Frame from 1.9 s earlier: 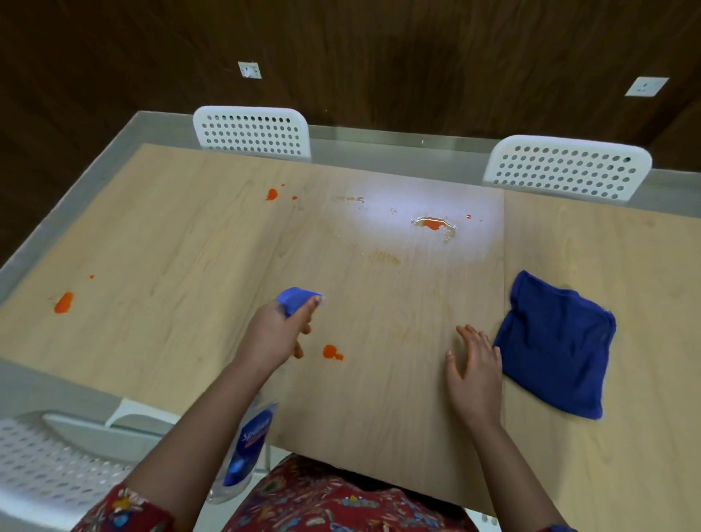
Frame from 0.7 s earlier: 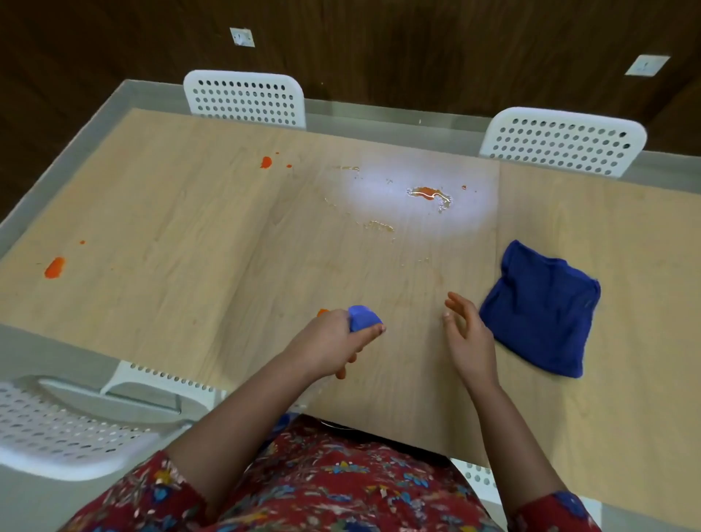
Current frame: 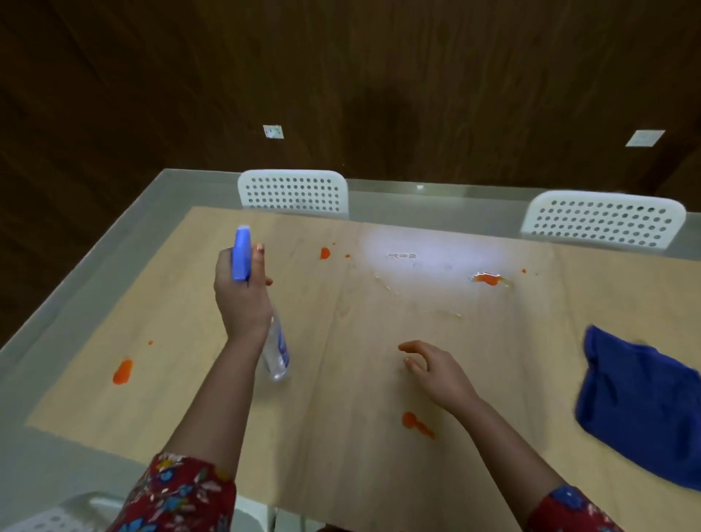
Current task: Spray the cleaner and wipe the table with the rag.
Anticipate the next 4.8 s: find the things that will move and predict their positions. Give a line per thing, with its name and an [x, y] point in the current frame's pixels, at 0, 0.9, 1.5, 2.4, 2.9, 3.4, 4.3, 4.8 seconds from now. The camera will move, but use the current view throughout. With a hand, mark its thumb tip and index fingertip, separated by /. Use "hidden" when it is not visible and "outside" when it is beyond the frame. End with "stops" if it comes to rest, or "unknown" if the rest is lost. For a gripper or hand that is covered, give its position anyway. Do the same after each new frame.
clear spray bottle with blue nozzle: [266, 320] [256, 304] stops
dark blue rag: [646, 404] [646, 404] [557, 337] [499, 265] [549, 286] [461, 315] [414, 269] [382, 293]
left hand: [256, 245]/[255, 261] [451, 343]/[449, 321] [416, 285]/[414, 267] [414, 283]/[412, 264] [415, 284]/[414, 266] [401, 279]/[402, 263] [344, 285]/[335, 268] [337, 279]/[327, 265]
right hand: [406, 356]/[399, 345] [583, 366]/[569, 349] [529, 319]/[535, 303] [486, 251]/[493, 236] [534, 268]/[550, 257] [441, 306]/[444, 281] [398, 261]/[398, 244] [361, 295]/[346, 278]

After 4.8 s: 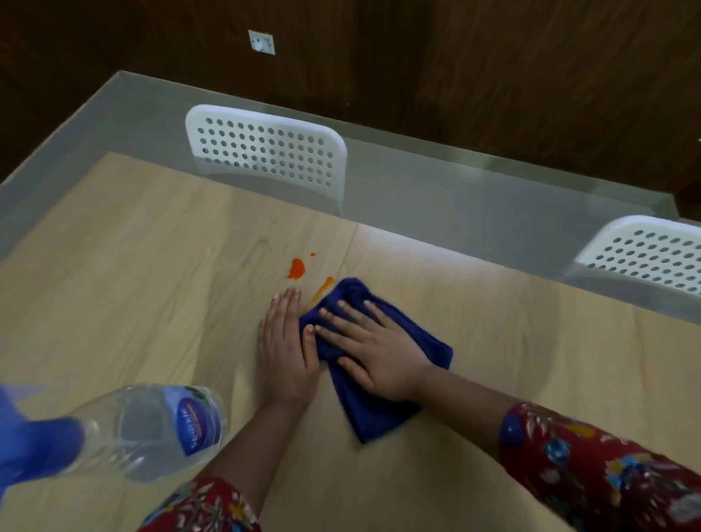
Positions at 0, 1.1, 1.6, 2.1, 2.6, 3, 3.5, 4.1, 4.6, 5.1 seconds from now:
dark blue rag: [372, 356] [431, 447] [447, 488] outside outside [474, 523] outside outside outside outside
left hand: [306, 325]/[295, 294] [340, 344]/[338, 322] [406, 386]/[406, 389] [518, 471]/[521, 485] [480, 388]/[499, 381] [444, 429]/[408, 429] [499, 448]/[489, 449] [511, 402]/[496, 385] [534, 426]/[572, 407] [631, 465]/[643, 435]
right hand: [341, 354]/[322, 320] [401, 412]/[408, 367] [486, 436]/[495, 434] outside/[545, 488] outside/[599, 506] [495, 474]/[477, 465] [579, 512]/[550, 485] outside outside outside

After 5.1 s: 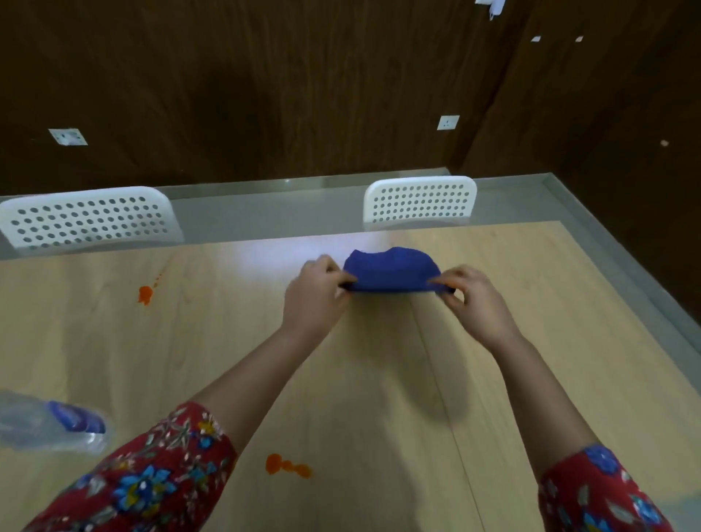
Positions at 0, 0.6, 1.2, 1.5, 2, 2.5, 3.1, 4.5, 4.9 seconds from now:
dark blue rag: [393, 272] [387, 325] [390, 301] [349, 273] [288, 311] [251, 324] [225, 330] [348, 379] [401, 303]
left hand: [350, 293]/[351, 276] [287, 328]/[285, 305] [287, 329]/[284, 305] [283, 326]/[284, 302] [241, 327]/[236, 306] [173, 371]/[169, 347] [162, 376]/[162, 350] [232, 418]/[236, 387] [232, 418]/[236, 386]
right hand: [439, 294]/[427, 281] [361, 312]/[373, 288] [370, 290]/[373, 272] [326, 266]/[332, 245] [261, 311]/[258, 286] [223, 336]/[207, 314] [201, 351]/[173, 335] [318, 390]/[308, 357] [375, 297]/[380, 276]

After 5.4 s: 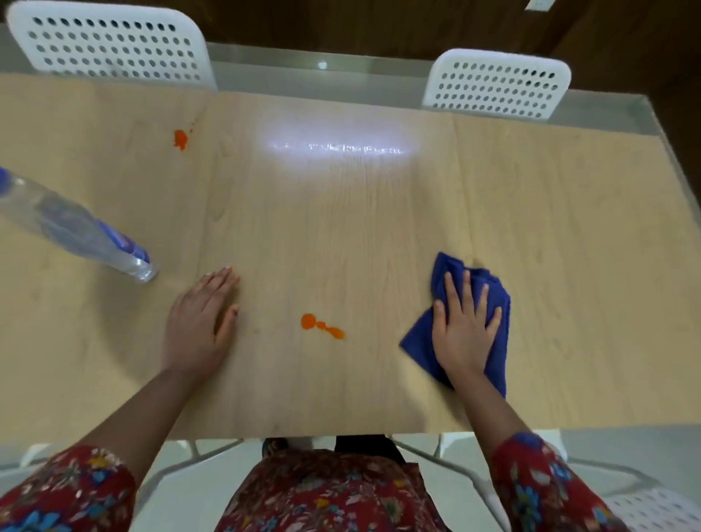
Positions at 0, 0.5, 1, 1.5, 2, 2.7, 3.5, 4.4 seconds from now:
dark blue rag: [462, 326] [394, 319] [359, 288] [274, 307] [265, 347] [309, 350] [349, 368] [462, 364]
left hand: [233, 307]/[235, 278] [204, 321]/[206, 293] [180, 318]/[180, 291] [165, 315]/[162, 290] [149, 328]/[148, 298] [149, 349]/[158, 317] [277, 341]/[285, 317] [289, 344]/[293, 320]
right hand: [440, 303]/[451, 277] [361, 313]/[370, 277] [326, 280]/[336, 248] [237, 305]/[243, 268] [226, 341]/[237, 300] [276, 331]/[299, 298] [308, 354]/[323, 315] [432, 348]/[449, 315]

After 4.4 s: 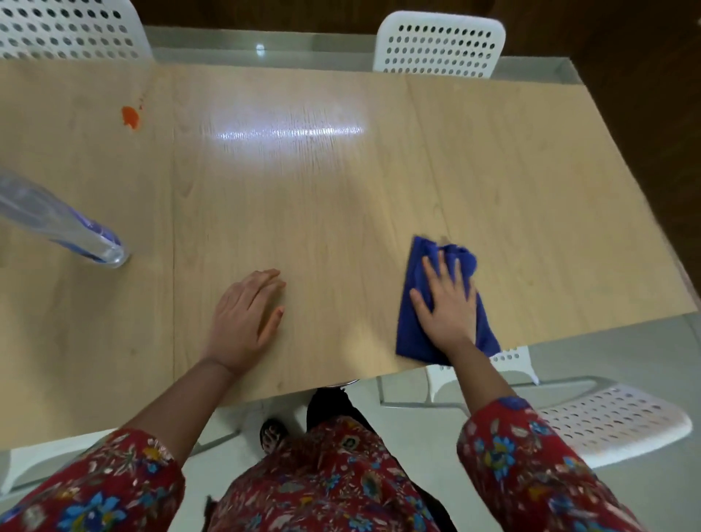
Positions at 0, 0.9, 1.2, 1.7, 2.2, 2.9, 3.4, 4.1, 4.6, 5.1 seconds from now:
dark blue rag: [442, 302] [397, 125] [320, 142] [305, 123] [239, 137] [303, 250] [266, 209] [387, 296] [385, 331] [297, 251]
left hand: [280, 306]/[279, 285] [271, 204]/[261, 186] [271, 204]/[261, 187] [196, 180]/[183, 166] [187, 177]/[175, 161] [175, 291]/[167, 268] [169, 291]/[164, 264] [176, 292]/[174, 278] [178, 351]/[185, 324] [53, 301]/[35, 275]
right hand: [414, 291]/[425, 261] [372, 99]/[386, 83] [291, 128]/[291, 101] [271, 103]/[274, 76] [196, 120]/[192, 93] [262, 243]/[261, 208] [222, 201]/[224, 168] [350, 275]/[373, 249] [347, 331]/[359, 295] [249, 239]/[264, 205]

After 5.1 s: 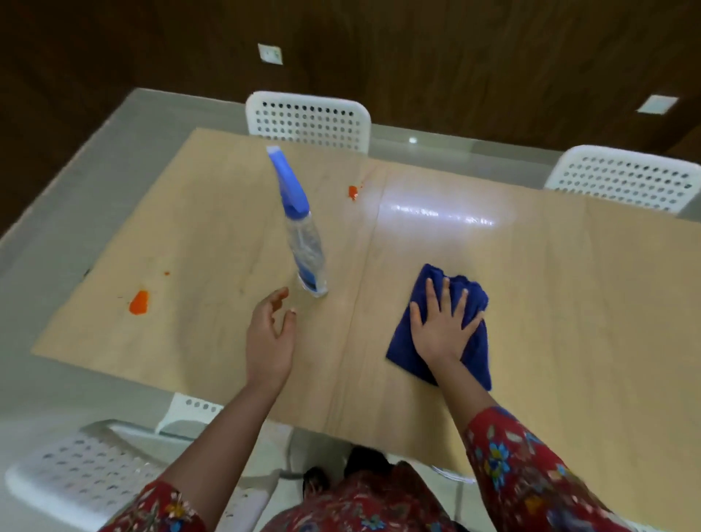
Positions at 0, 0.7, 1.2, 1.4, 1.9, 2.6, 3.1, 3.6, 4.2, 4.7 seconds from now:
clear spray bottle with blue nozzle: [302, 234] [300, 231] [289, 251] [289, 243] [202, 234] [212, 294] [156, 367] [66, 423] [169, 402] [298, 293]
left hand: [290, 311]/[286, 289] [305, 200]/[297, 182] [328, 172]/[320, 192] [315, 163]/[313, 183] [213, 144]/[211, 163] [251, 202]/[248, 224] [204, 264]/[198, 287] [103, 295]/[98, 329] [197, 287]/[199, 309] [293, 220]/[282, 221]
right hand: [415, 306]/[435, 281] [362, 252]/[382, 233] [357, 249]/[381, 231] [356, 250]/[380, 232] [355, 251]/[378, 233] [356, 252]/[377, 236] [322, 285]/[338, 257] [315, 305]/[325, 276] [296, 339]/[296, 317] [289, 364]/[311, 311]

